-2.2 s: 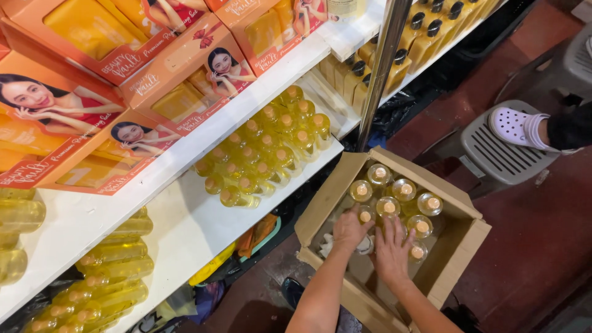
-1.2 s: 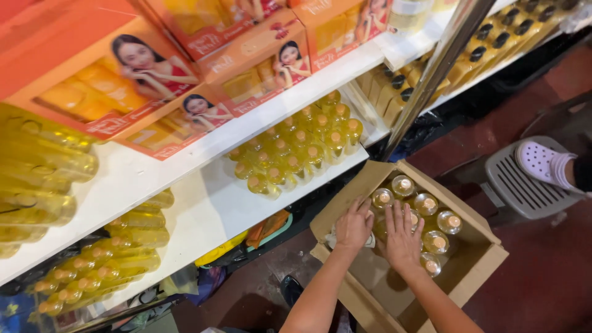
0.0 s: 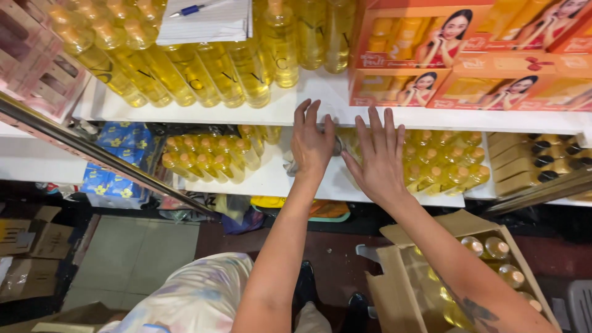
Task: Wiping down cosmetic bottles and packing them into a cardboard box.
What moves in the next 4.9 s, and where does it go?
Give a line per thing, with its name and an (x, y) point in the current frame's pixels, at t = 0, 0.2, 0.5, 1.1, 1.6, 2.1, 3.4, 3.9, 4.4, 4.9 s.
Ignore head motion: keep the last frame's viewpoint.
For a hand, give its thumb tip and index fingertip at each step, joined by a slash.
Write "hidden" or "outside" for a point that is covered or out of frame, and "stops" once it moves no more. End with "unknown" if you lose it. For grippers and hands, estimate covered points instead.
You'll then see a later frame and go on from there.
grey wiping cloth: (294, 161) (278, 151) (272, 131) (276, 123) (279, 125) (319, 107) (422, 275) (416, 275) (423, 275) (504, 303)
yellow bottle with peach cap: (280, 43) (280, 43) (280, 43) (280, 43) (296, 40) (303, 50) (464, 260) (456, 266) (468, 261) outside
yellow bottle with peach cap: (339, 35) (339, 35) (339, 35) (329, 30) (321, 25) (327, 41) (487, 289) (459, 290) (459, 288) hidden
left hand: (328, 117)/(318, 101) (310, 102)/(293, 83) (305, 84)/(283, 60) (312, 75)/(269, 48) (311, 71)/(281, 61) (317, 71)/(284, 53) (455, 281)/(458, 245) (440, 280)/(446, 249) (450, 278)/(450, 245) (543, 324)/(568, 292)
right hand: (344, 155)/(360, 118) (327, 136)/(337, 100) (325, 105)/(332, 74) (325, 45)/outside (330, 34)/outside (327, 54)/(337, 15) (476, 294)/(509, 277) (444, 298)/(463, 280) (452, 294)/(474, 274) (575, 319)/outside

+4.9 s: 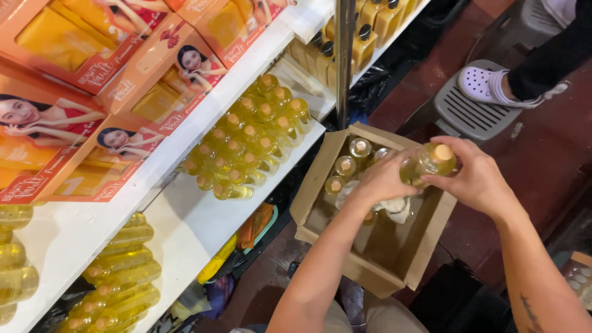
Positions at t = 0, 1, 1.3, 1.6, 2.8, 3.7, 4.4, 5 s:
grey wiping cloth: (388, 203) (356, 203) (350, 205) (336, 202) (84, 326) (49, 300) (57, 286) (49, 290)
yellow bottle with peach cap: (427, 164) (435, 180) (431, 180) hidden hidden hidden hidden hidden
left hand: (420, 194)/(414, 147) (401, 189)/(401, 169) (394, 184)/(388, 165) (377, 176)/(366, 153) (64, 259)/(23, 261) outside (2, 219)/outside outside
right hand: (424, 180)/(433, 140) (430, 196)/(433, 169) (428, 196)/(431, 167) (417, 192)/(425, 158) (118, 268)/(76, 242) (13, 236)/outside (13, 210)/outside (17, 196)/outside

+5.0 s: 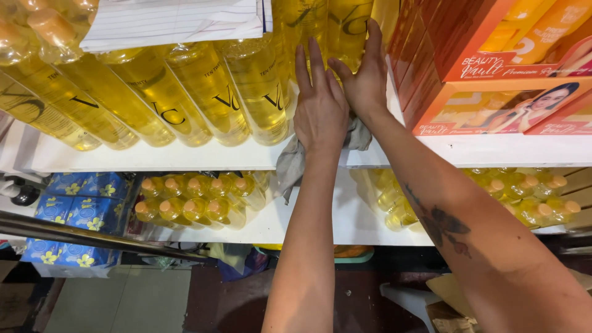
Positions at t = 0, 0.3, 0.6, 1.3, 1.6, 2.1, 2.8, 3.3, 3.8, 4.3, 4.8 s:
grey wiping cloth: (294, 161) (290, 159) (287, 163) (287, 159) (289, 158) (289, 160) (293, 164) (309, 182) (503, 296) outside outside
yellow bottle with peach cap: (350, 33) (349, 36) (329, 44) (336, 45) (335, 45) (334, 47) (335, 53) (338, 114) (469, 246) outside outside
yellow bottle with peach cap: (388, 19) (388, 19) (388, 19) (374, 14) (369, 12) (359, 8) (390, 8) (437, 65) outside outside outside
left hand: (332, 71)/(311, 39) (362, 68)/(311, 45) (359, 71)/(303, 56) (358, 78)/(306, 56) (358, 76)/(305, 57) (358, 78)/(306, 61) (360, 85)/(311, 62) (366, 136)/(335, 103) (495, 266)/(481, 222) outside outside
right hand: (332, 64)/(373, 19) (365, 57)/(373, 33) (342, 97)/(355, 48) outside outside (364, 16)/outside (367, 56)/outside (386, 114)/(441, 64) (543, 279)/outside outside outside

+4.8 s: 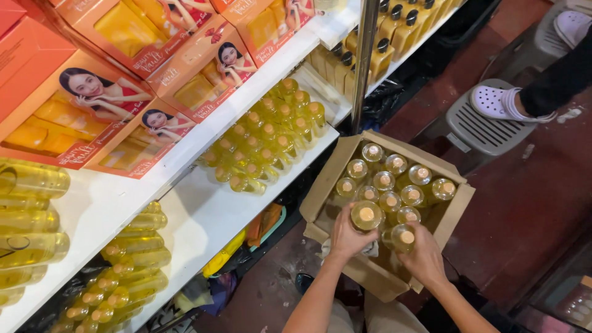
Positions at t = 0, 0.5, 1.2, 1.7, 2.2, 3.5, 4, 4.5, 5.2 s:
grey wiping cloth: (331, 248) (325, 249) (324, 245) (315, 248) (312, 246) (182, 306) (186, 310) (214, 269) (211, 268)
yellow bottle with peach cap: (366, 216) (353, 218) (359, 212) (353, 208) (338, 206) hidden hidden hidden hidden
yellow bottle with peach cap: (401, 238) (393, 227) hidden hidden hidden hidden hidden hidden hidden
left hand: (377, 232)/(356, 204) (366, 228)/(344, 201) (368, 227)/(345, 197) (353, 222)/(342, 198) (342, 214)/(331, 198) (200, 258)/(184, 247) (190, 265)/(171, 259) (191, 265)/(177, 263) (188, 272)/(188, 262)
right hand: (398, 253)/(411, 221) (397, 242)/(396, 214) (372, 228)/(361, 187) (362, 222)/(347, 194) (359, 206)/(351, 194) (239, 248)/(232, 221) (224, 284)/(213, 249) (226, 263)/(226, 258) (218, 248)/(218, 238)

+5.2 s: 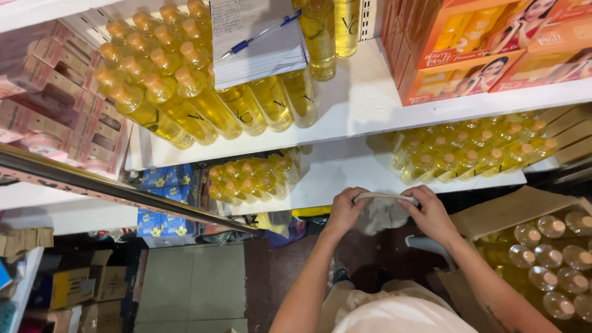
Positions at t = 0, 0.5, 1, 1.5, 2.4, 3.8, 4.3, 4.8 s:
grey wiping cloth: (383, 211) (373, 207) (325, 203) (412, 200) (397, 111) (361, 50) (420, 131) (532, 215)
left hand: (365, 200)/(367, 193) (338, 184)/(333, 178) (321, 186)/(334, 168) (403, 192)/(400, 172) (355, 117)/(340, 92) (347, 81)/(320, 51) (375, 125)/(358, 92) (433, 185)/(435, 156)
right hand: (401, 201)/(402, 194) (379, 183)/(382, 178) (345, 199)/(358, 172) (430, 192)/(407, 184) (397, 123)/(399, 111) (358, 62)/(374, 41) (420, 146)/(419, 133) (529, 217)/(533, 219)

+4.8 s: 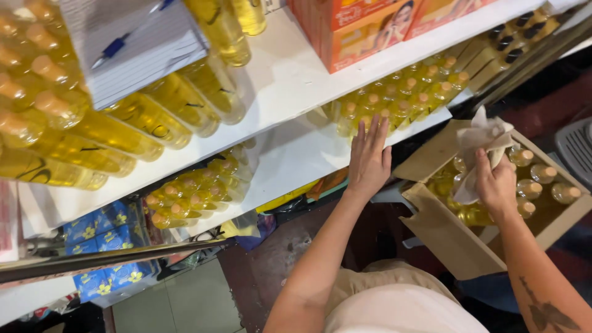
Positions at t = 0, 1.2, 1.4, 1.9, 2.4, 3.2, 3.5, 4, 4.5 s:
grey wiping cloth: (481, 148) (476, 160) (474, 164) (477, 171) (562, 140) (510, 132) (521, 99) (432, 158) (415, 158)
yellow bottle with peach cap: hidden hidden hidden hidden (503, 178) (476, 140) (484, 148) (418, 163) (424, 205)
left hand: (388, 148)/(382, 118) (455, 177)/(457, 154) (452, 177)/(454, 155) (457, 175)/(449, 153) (486, 153)/(479, 153) (472, 140)/(474, 144) (468, 132)/(474, 139) (417, 164)/(418, 157) (393, 183)/(439, 193)
right hand: (480, 151)/(482, 152) (466, 179)/(460, 166) (465, 183)/(455, 169) (479, 200)/(468, 172) (574, 155)/(553, 117) (506, 156)/(514, 125) (527, 96)/(505, 101) (441, 181)/(439, 151) (427, 155)/(404, 145)

